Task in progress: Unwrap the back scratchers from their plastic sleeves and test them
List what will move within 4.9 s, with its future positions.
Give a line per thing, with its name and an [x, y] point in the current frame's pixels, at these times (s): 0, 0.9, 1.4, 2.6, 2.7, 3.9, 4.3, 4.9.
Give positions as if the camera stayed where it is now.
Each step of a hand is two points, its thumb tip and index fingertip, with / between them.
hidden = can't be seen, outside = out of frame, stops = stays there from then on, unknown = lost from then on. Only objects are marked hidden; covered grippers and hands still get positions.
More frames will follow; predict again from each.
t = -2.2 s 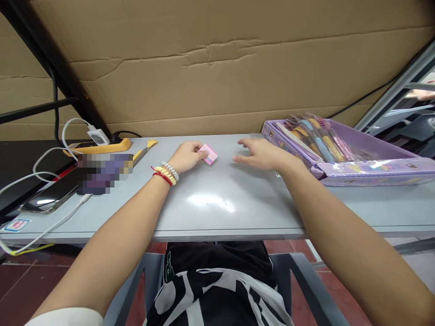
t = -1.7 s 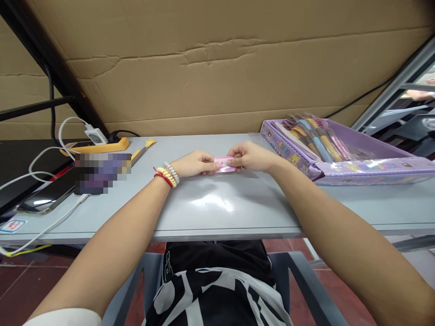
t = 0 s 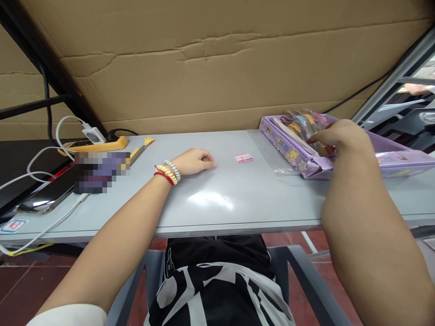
pink telescopic back scratcher: [331, 145] [329, 111] [218, 128] [201, 135] [200, 133] [193, 129] [194, 129] [199, 126]
clear plastic sleeve: [331, 145] [328, 107] [213, 126] [196, 131] [195, 128] [189, 127] [190, 127] [193, 126]
small pink label card: hidden [322, 82] [186, 115] [164, 116] [161, 111] [149, 119] [151, 119] [150, 122]
left hand: [217, 165]/[212, 167] [217, 166]/[213, 168] [219, 141]/[217, 153] [209, 134]/[205, 140] [206, 130]/[202, 136] [197, 123]/[195, 130] [200, 122]/[197, 129] [176, 108]/[178, 123]
right hand: [306, 142]/[318, 143] [315, 133]/[319, 131] [241, 142]/[234, 140] [214, 154]/[221, 152] [214, 148]/[219, 139] [228, 143]/[225, 146] [228, 141]/[225, 146] [236, 137]/[233, 140]

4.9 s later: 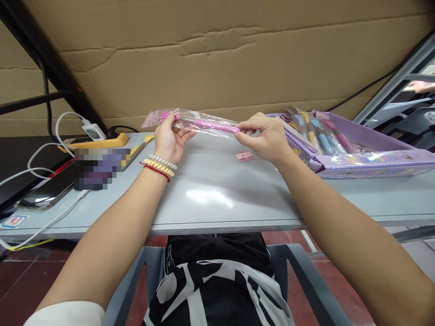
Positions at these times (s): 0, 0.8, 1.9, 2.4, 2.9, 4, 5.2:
pink telescopic back scratcher: [200, 123] [210, 125] [243, 108] [252, 96] [221, 157] [225, 172] [225, 172]
clear plastic sleeve: [194, 122] [192, 121] [170, 115] [203, 180] [191, 178] [223, 216] [213, 233]
small pink label card: [150, 119] [148, 112] [117, 126] [195, 118] [193, 117] [217, 138] [220, 156]
left hand: [176, 105]/[179, 119] [181, 105]/[184, 116] [144, 120]/[145, 119] [201, 140]/[201, 143] [194, 125]/[192, 141] [225, 164]/[215, 179] [225, 164]/[215, 173]
right hand: [237, 134]/[234, 137] [236, 139]/[241, 139] [264, 125]/[263, 122] [245, 123]/[249, 120] [220, 159]/[226, 168] [224, 145]/[225, 125] [231, 148]/[231, 142]

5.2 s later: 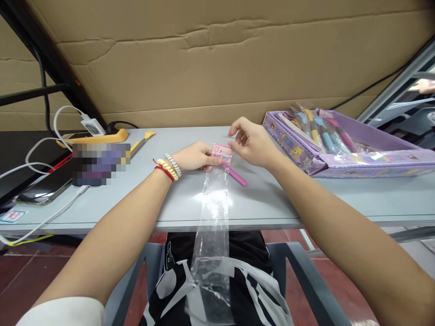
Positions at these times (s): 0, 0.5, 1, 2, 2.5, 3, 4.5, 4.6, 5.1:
clear plastic sleeve: [213, 231] [206, 231] [204, 231] [192, 235] [195, 235] [196, 234] [207, 131] [210, 126] [277, 119]
small pink label card: [222, 153] [222, 155] [222, 156] [242, 133] [242, 146] [244, 152] [239, 156] stops
left hand: [227, 162]/[217, 171] [226, 165]/[221, 171] [225, 165]/[218, 171] [224, 168]/[209, 173] [225, 168]/[210, 173] [224, 167]/[210, 173] [187, 118]/[187, 127] [189, 114]/[189, 126] [208, 130]/[204, 135]
right hand: [233, 145]/[234, 139] [227, 150]/[226, 153] [228, 150]/[231, 154] [247, 131]/[247, 133] [246, 143]/[247, 145] [246, 148]/[242, 148] [228, 166]/[224, 125] [233, 156]/[225, 125] [278, 118]/[290, 100]

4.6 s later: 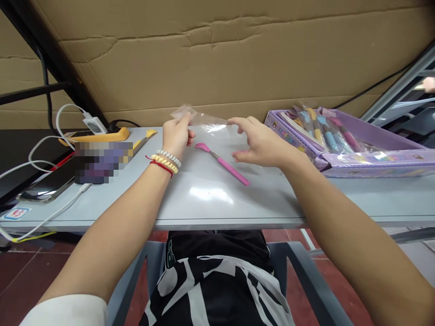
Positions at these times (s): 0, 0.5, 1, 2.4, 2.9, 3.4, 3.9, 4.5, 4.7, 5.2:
clear plastic sleeve: [212, 124] [279, 118] hidden [268, 142] [273, 143] [277, 145] [274, 145] [272, 143] [271, 144] [269, 138]
left hand: [191, 113]/[191, 124] [209, 129]/[206, 134] [214, 139]/[211, 143] [220, 153]/[216, 157] [220, 154]/[216, 158] stops
right hand: [234, 155]/[227, 123] [280, 116]/[293, 98] unknown

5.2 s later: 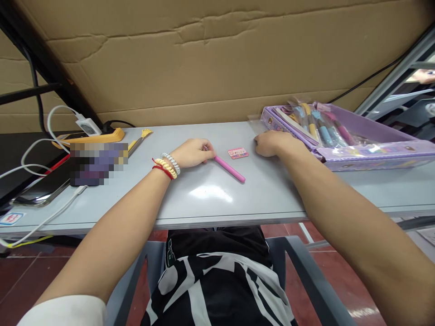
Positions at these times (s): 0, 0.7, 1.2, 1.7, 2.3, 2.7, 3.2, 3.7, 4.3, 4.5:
pink telescopic back scratcher: [221, 161] [221, 161] [220, 161] [221, 161] [221, 151] [229, 124] [240, 121] [242, 119] [227, 126] [225, 131]
left hand: [217, 155]/[212, 157] [216, 153]/[212, 156] [203, 150]/[207, 152] [205, 152]/[207, 149] [208, 147]/[208, 136] [223, 147]/[217, 154] [219, 147]/[209, 156] [220, 135]/[201, 150] [209, 137]/[204, 146] [212, 138]/[209, 145]
right hand: [260, 151]/[258, 144] [262, 147]/[257, 135] [227, 155]/[228, 155] [221, 161]/[235, 161] [222, 158]/[234, 162] [215, 144]/[224, 146] [222, 122]/[227, 139] [230, 114]/[233, 128] [236, 115]/[240, 122] [230, 124]/[235, 129]

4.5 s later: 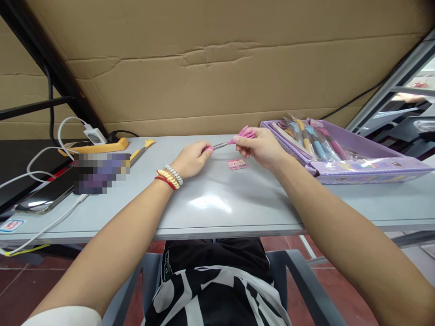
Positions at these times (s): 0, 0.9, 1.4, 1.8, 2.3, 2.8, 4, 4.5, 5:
pink telescopic back scratcher: [225, 144] [232, 155] [235, 154] [232, 153] [225, 149] [238, 137] [247, 129] [249, 113] [269, 111]
left hand: [212, 150]/[210, 156] [231, 158]/[217, 168] [236, 161]/[215, 168] [236, 161]/[208, 165] [233, 158]/[209, 163] [224, 162]/[204, 161] [221, 158]/[206, 161] [236, 150]/[231, 152] [247, 159]/[226, 165]
right hand: [230, 138]/[234, 142] [213, 153]/[237, 163] [218, 153]/[237, 162] [215, 151]/[234, 165] [222, 152]/[227, 148] [241, 128]/[246, 131] [255, 109]/[250, 123] [217, 115]/[232, 138] [221, 124]/[248, 137]

